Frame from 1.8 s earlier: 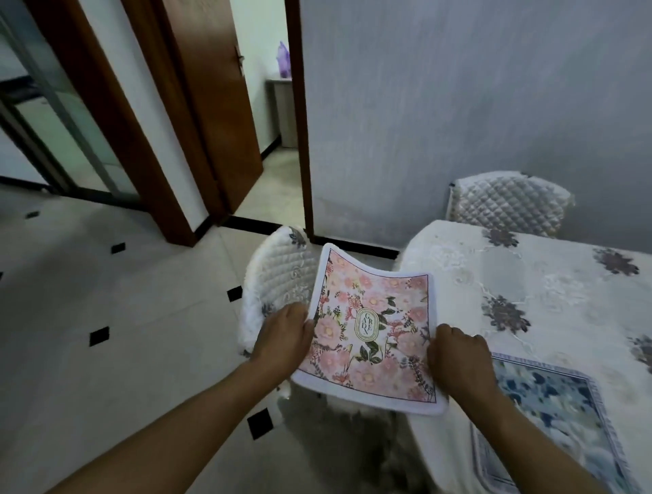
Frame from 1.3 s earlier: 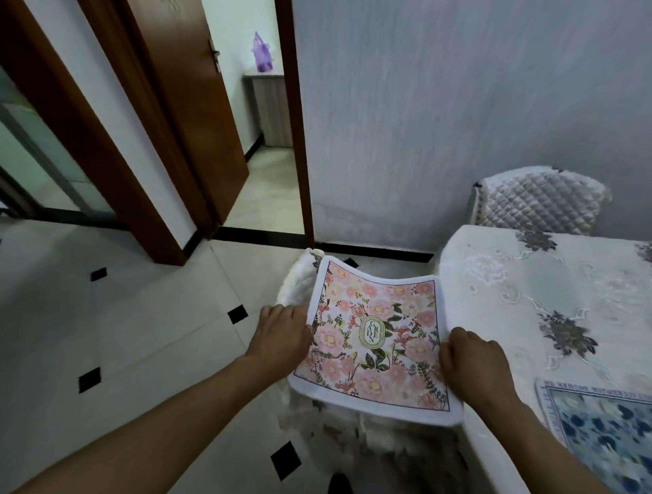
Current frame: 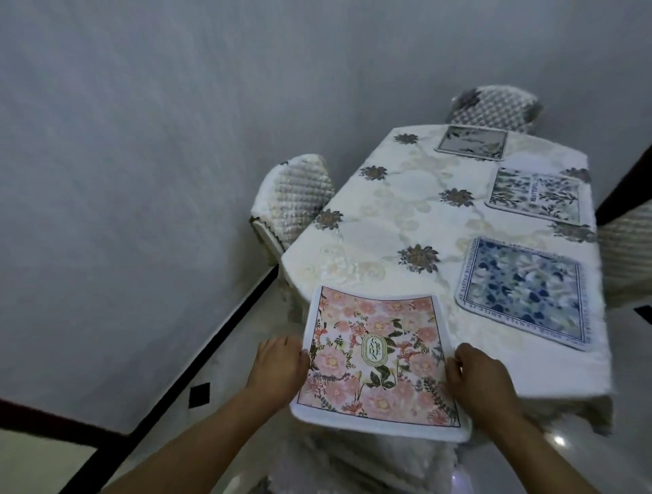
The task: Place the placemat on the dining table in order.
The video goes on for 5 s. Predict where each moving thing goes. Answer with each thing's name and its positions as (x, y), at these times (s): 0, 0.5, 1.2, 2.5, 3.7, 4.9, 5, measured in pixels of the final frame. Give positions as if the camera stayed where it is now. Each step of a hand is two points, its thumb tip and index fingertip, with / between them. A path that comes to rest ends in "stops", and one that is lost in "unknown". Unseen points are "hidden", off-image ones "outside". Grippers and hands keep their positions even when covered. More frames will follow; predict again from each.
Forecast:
pink floral placemat: (375, 351) (392, 297) stops
left hand: (304, 347)/(296, 358) (338, 283)/(330, 286) (372, 310)/(375, 296) (366, 282)/(366, 262) (389, 393)/(403, 363) outside outside
right hand: (451, 363)/(462, 374) (444, 320)/(446, 328) (372, 320)/(382, 303) (411, 301)/(427, 284) (492, 478)/(501, 466) outside outside

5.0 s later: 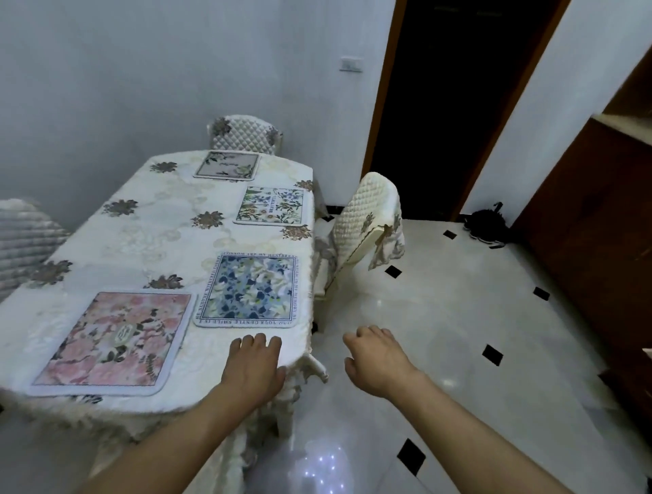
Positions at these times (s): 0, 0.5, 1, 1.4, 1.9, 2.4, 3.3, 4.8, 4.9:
blue floral placemat: (251, 288) (251, 288) (251, 288) (251, 288) (259, 285) (259, 281) (245, 446) hidden hidden
left hand: (281, 369)/(270, 352) (274, 333)/(255, 325) (250, 308)/(230, 301) (256, 313)/(238, 316) (280, 316)/(268, 322) (261, 301)/(252, 303) outside unknown
right hand: (351, 355)/(353, 346) (337, 274)/(332, 267) (290, 255)/(287, 252) (270, 256)/(264, 255) (272, 258)/(268, 257) (270, 255)/(267, 252) (237, 365)/(240, 365) unknown

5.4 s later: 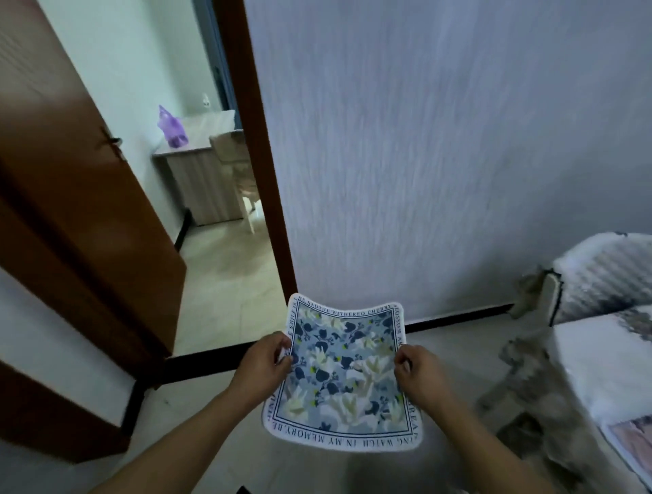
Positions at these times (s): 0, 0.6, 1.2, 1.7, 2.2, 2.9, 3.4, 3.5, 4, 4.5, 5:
blue floral placemat: (342, 369) (427, 262) (603, 229) outside outside outside outside outside outside outside outside
left hand: (291, 355)/(289, 352) (396, 243)/(397, 238) (579, 188)/(582, 184) outside outside outside outside outside outside outside outside
right hand: (400, 367)/(400, 369) (470, 277)/(468, 277) outside outside outside outside outside outside outside outside outside

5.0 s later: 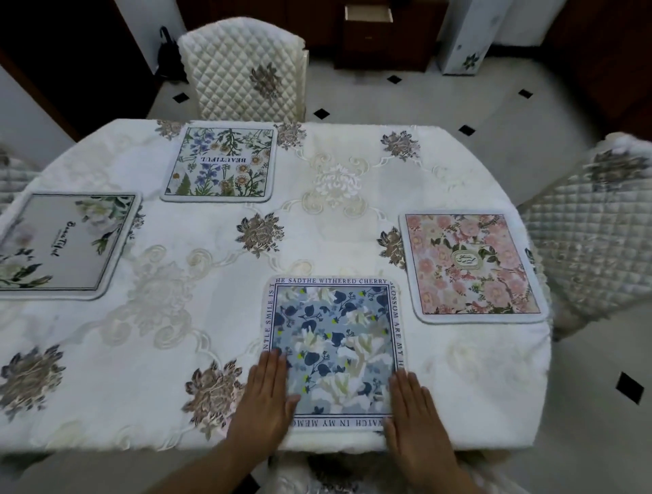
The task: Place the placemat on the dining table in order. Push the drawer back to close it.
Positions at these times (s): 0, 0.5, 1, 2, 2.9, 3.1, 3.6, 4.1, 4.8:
blue floral placemat: (333, 348) (336, 352) (352, 352) (352, 352) hidden hidden hidden hidden hidden
left hand: (294, 395)/(279, 359) (296, 431)/(291, 403) (412, 421)/(388, 393) outside/(634, 318) outside outside outside outside outside
right hand: (388, 415)/(395, 379) (408, 415)/(404, 392) (513, 386)/(512, 376) outside outside outside outside outside outside

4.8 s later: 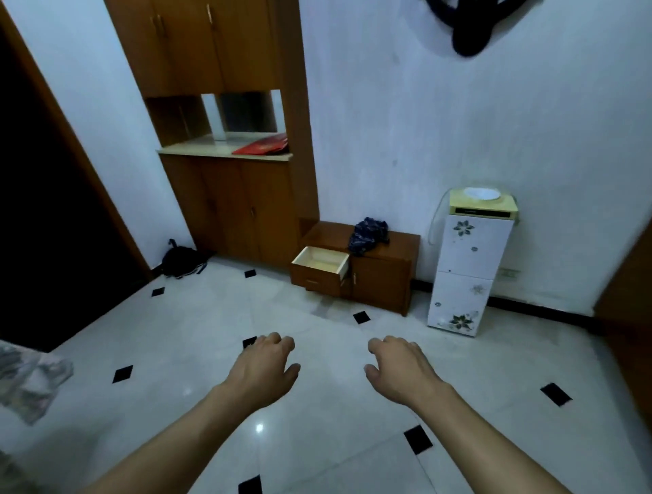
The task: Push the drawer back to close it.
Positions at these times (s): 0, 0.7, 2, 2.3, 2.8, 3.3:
left hand: (301, 360)/(294, 340) (275, 226)/(272, 222) (295, 231)/(295, 231) (299, 252)/(298, 254) (300, 265)/(301, 266) (312, 253)/(311, 254)
right hand: (366, 361)/(373, 352) (300, 232)/(304, 231) (312, 226)/(315, 228) (316, 256)/(317, 259) (325, 274)/(325, 272) (336, 261)/(335, 259)

